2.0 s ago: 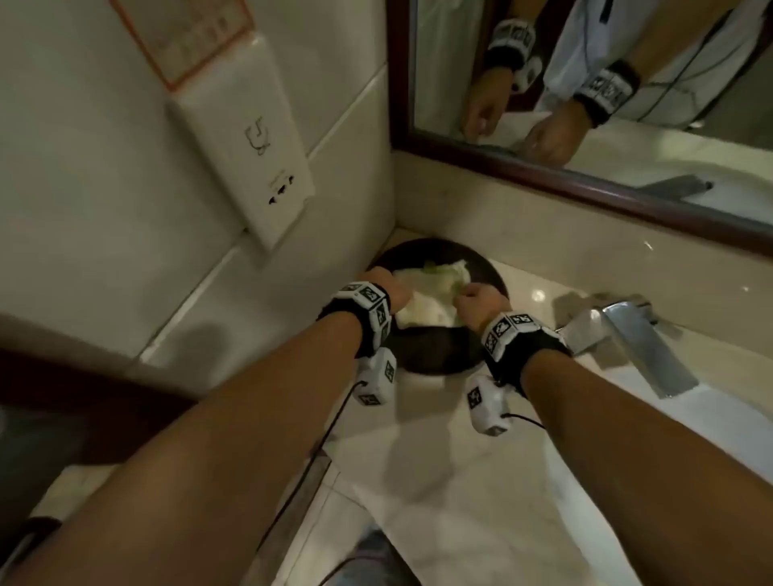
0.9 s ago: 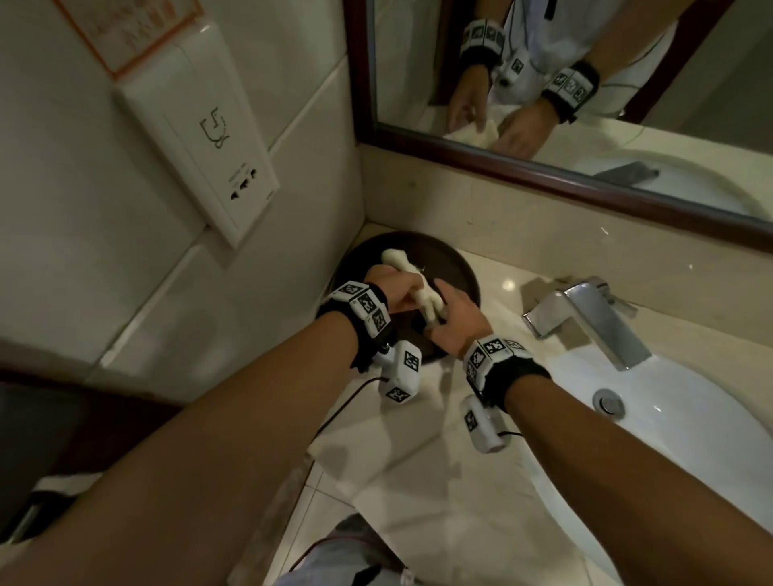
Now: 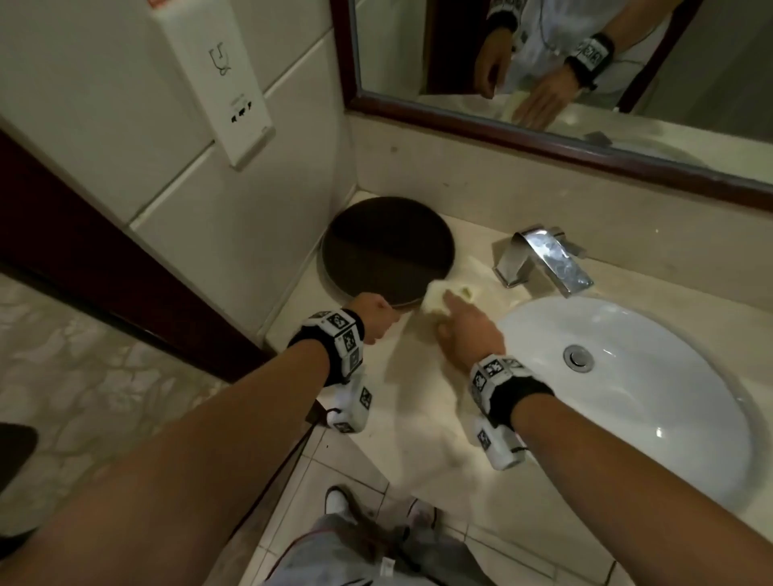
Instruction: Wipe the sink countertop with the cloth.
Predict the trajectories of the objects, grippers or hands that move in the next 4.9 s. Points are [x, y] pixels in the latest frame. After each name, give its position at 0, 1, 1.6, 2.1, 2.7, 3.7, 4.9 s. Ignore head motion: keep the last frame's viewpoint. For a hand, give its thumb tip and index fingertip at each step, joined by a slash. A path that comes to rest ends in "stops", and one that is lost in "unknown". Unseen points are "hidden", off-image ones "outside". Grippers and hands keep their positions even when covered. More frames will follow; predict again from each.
white cloth with green trim: [447, 300] [408, 334] [327, 326] [390, 353] [315, 316] [462, 366] [444, 338]
left hand: [399, 312]/[393, 318] [296, 367]/[297, 335] [282, 376]/[290, 353] [285, 374]/[292, 363] [262, 380]/[287, 367] [318, 366]/[326, 337] [331, 379]/[328, 338]
right hand: [439, 324]/[444, 294] [383, 345]/[406, 318] [303, 340]/[319, 310] [366, 367]/[383, 335] [284, 325]/[296, 298] [439, 374]/[460, 348] [416, 343]/[435, 317]

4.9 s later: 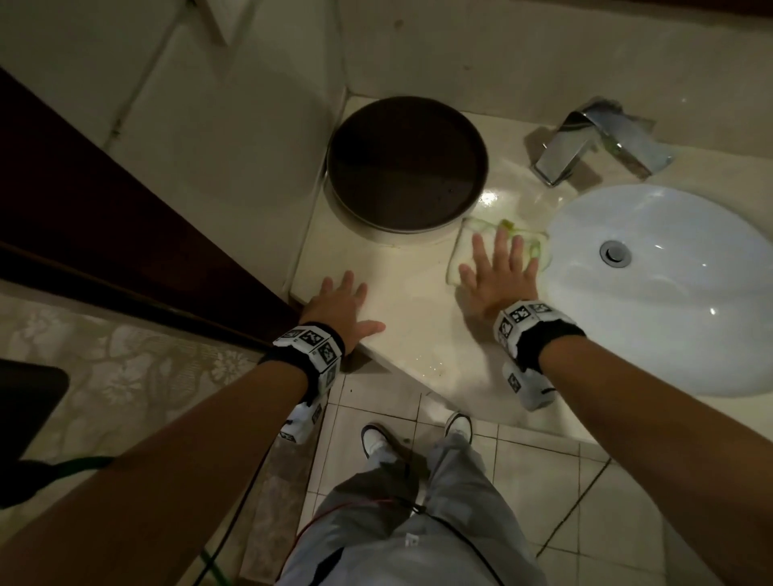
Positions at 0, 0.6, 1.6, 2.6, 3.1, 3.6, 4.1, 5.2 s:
white cloth with green trim: [498, 255] [516, 215] [421, 281] [498, 314] [463, 338] [499, 313] [495, 330] [527, 367]
left hand: [382, 323]/[364, 280] [383, 322]/[362, 281] [358, 300]/[362, 282] [395, 326]/[401, 289] [399, 335]/[402, 289] [394, 339]/[401, 289] [394, 340]/[401, 289] [458, 343]/[465, 297]
right hand: [467, 266]/[481, 233] [487, 223]/[501, 196] [379, 299]/[397, 262] [466, 330]/[479, 293] [439, 363]/[445, 322] [458, 332]/[483, 292] [464, 350]/[480, 309] [503, 393]/[510, 351]

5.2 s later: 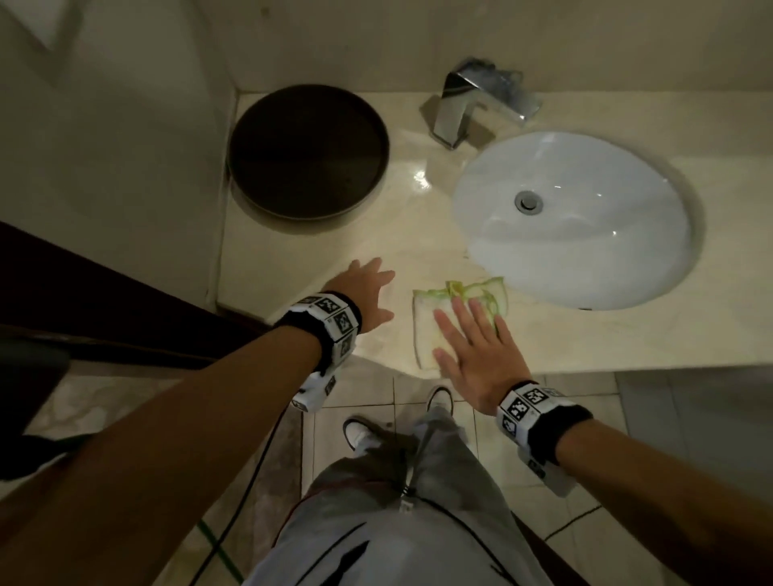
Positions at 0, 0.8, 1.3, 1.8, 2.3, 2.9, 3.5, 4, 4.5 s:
white cloth with green trim: [458, 319] [455, 322] [536, 313] [454, 304] [586, 320] [529, 326] [651, 339] [579, 332] [667, 332]
left hand: [392, 313]/[392, 268] [400, 333]/[391, 275] [400, 335]/[391, 273] [400, 334]/[390, 275] [401, 335]/[392, 274] [480, 329]/[479, 287] [512, 355]/[504, 297] stops
right hand: [440, 348]/[441, 309] [418, 343]/[438, 305] [490, 317]/[517, 291] [418, 323]/[433, 286] [548, 329]/[567, 298] [494, 346]/[504, 309] [611, 344]/[626, 314] [546, 349]/[553, 315] [626, 336]/[642, 310]

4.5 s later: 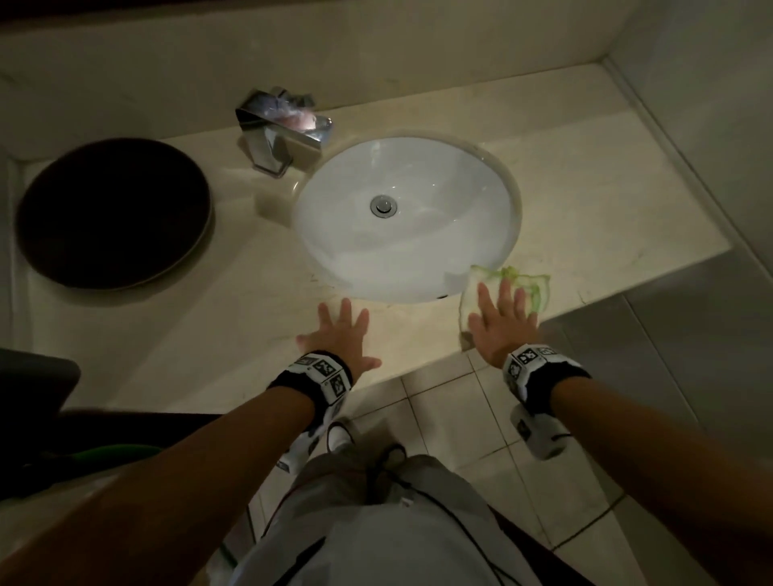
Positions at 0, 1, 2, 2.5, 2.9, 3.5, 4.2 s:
white cloth with green trim: [504, 301] [538, 280] [603, 267] [565, 275] [636, 258] [567, 269] [583, 240]
left hand: [379, 361]/[364, 310] [381, 361]/[363, 307] [511, 317]/[513, 276] [513, 327]/[513, 281] [514, 322]/[514, 280] [522, 301]/[510, 276] [512, 294]/[509, 282]
right hand: [473, 314]/[482, 285] [511, 295]/[519, 265] [584, 285]/[579, 256] [540, 303]/[540, 268] [615, 276]/[605, 249] [547, 303]/[534, 269] [548, 253]/[556, 223]

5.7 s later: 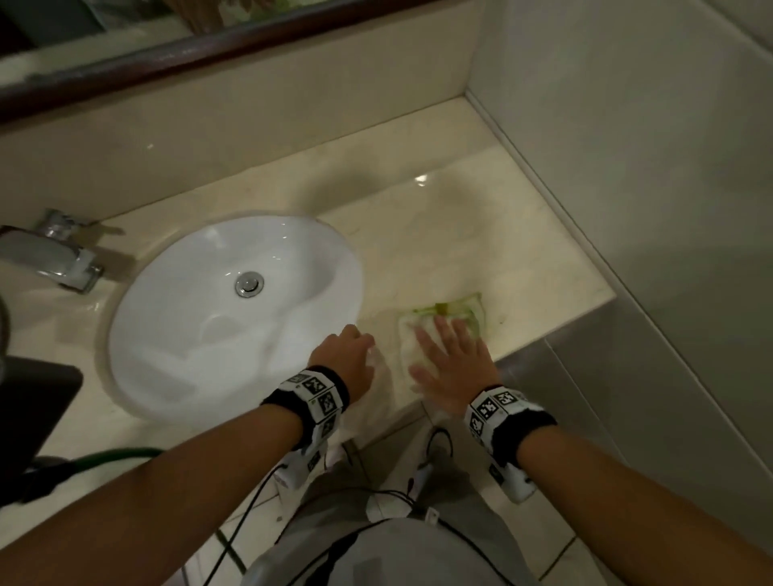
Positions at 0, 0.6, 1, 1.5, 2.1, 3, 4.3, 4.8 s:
white cloth with green trim: [442, 333] [524, 298] [475, 304] [566, 279] [503, 300] [454, 289] [442, 277] [537, 237]
left hand: [374, 362]/[373, 340] [418, 383]/[390, 329] stops
right hand: [413, 367]/[419, 324] [488, 322]/[496, 285] [454, 341]/[449, 302] [539, 303]/[542, 267] [489, 338]/[479, 304] [428, 326]/[422, 287] [418, 308]/[415, 271] [510, 261]/[516, 230]

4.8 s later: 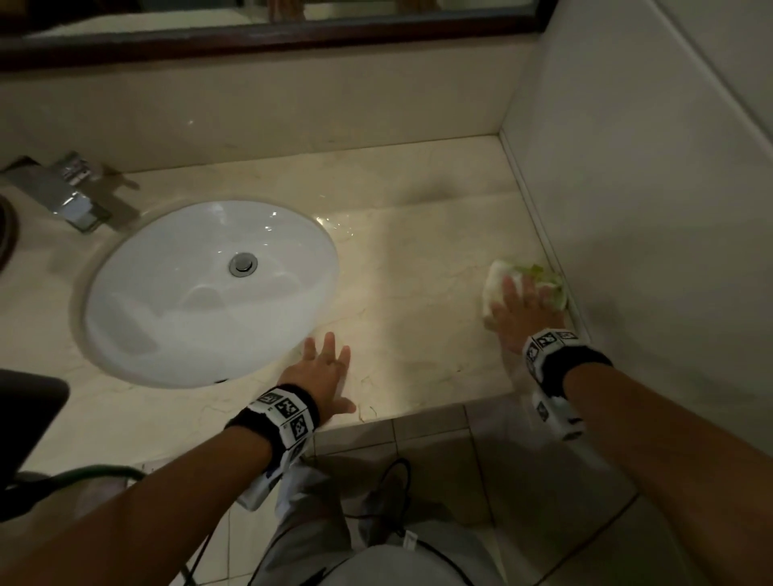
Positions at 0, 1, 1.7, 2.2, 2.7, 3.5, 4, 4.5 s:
white cloth with green trim: [524, 294] [437, 291] [350, 284] [454, 262] [385, 261] [442, 252] [417, 251] [510, 247]
left hand: [354, 407]/[345, 343] [350, 386]/[346, 346] [328, 376]/[339, 349] [331, 368]/[341, 347] [337, 352]/[333, 339] [372, 341]/[363, 307] stops
right hand: [488, 311]/[506, 281] [410, 311]/[426, 278] [319, 306]/[325, 275] [423, 283]/[438, 253] [355, 281]/[360, 249] [412, 270]/[415, 241] [396, 283]/[397, 251] [475, 264]/[483, 239]

